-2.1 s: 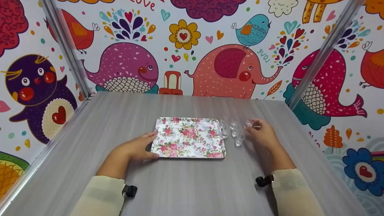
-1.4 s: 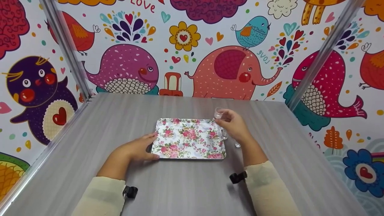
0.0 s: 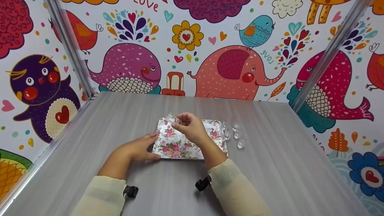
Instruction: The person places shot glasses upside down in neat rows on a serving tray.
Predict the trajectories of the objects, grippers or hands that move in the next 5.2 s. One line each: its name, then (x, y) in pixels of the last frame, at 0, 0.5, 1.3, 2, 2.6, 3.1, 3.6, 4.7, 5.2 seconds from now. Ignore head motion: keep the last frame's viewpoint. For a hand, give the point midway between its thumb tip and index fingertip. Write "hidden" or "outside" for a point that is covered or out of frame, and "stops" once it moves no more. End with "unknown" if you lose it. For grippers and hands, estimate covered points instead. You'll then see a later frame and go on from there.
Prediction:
clear shot glass: (172, 119) (171, 130) (167, 140) stops
clear shot glass: (241, 142) (241, 142) (241, 142) (241, 142) (241, 142) (241, 142) (242, 142) (243, 136) (238, 131)
right hand: (173, 125) (168, 131) (165, 139) (199, 129) (227, 130) (239, 130) (240, 142) (241, 142) (235, 136)

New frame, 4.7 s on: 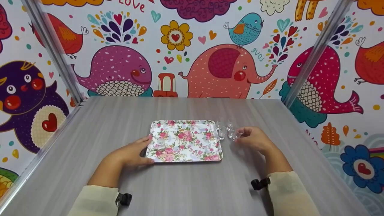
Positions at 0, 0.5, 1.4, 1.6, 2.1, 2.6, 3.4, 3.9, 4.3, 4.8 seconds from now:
clear shot glass: (237, 136) (232, 130) (190, 124) (183, 125) (175, 133) (172, 142) stops
right hand: (235, 141) (229, 136) (191, 127) (185, 126) (174, 133) (169, 143) (184, 134) (206, 125) (218, 124) (229, 124)

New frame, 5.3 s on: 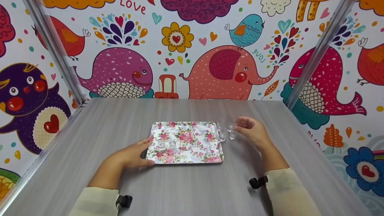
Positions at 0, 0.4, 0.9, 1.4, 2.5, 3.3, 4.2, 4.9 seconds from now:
clear shot glass: (232, 135) (232, 135) (232, 135) (232, 135) (223, 121) (194, 120) (188, 132) (184, 143)
right hand: (235, 126) (236, 129) (232, 138) (232, 137) (221, 126) (193, 128) (185, 133) (182, 143)

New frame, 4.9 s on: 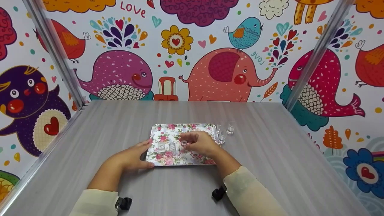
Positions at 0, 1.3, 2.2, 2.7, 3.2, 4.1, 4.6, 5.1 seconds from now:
clear shot glass: (230, 129) (230, 129) (230, 129) (231, 129) (231, 128) (219, 122) (205, 125) (197, 127)
right hand: (181, 145) (224, 119) (231, 126) (229, 133) (230, 131) (216, 127) (202, 132) (199, 134)

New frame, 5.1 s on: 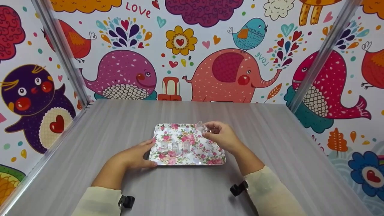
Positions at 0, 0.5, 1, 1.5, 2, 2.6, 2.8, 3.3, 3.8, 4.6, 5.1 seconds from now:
clear shot glass: (200, 127) (198, 133) (200, 138) (198, 145) stops
clear shot glass: (225, 138) (225, 138) (225, 138) (225, 138) (225, 138) (225, 138) (225, 138) (225, 137) (225, 137) (226, 131) (220, 131)
right hand: (202, 134) (200, 135) (198, 138) (195, 145) (206, 132) (225, 128) (227, 131) (226, 138) (224, 142) (224, 136) (217, 138)

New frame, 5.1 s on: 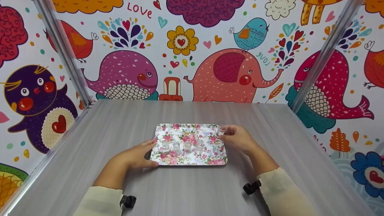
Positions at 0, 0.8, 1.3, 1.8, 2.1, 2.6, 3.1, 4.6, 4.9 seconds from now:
clear shot glass: (221, 131) (214, 131) (211, 132) (213, 135) (211, 141) (210, 146) stops
right hand: (218, 138) (212, 138) (212, 136) (212, 135) (209, 141) (207, 146) (221, 127) (222, 132) (222, 131)

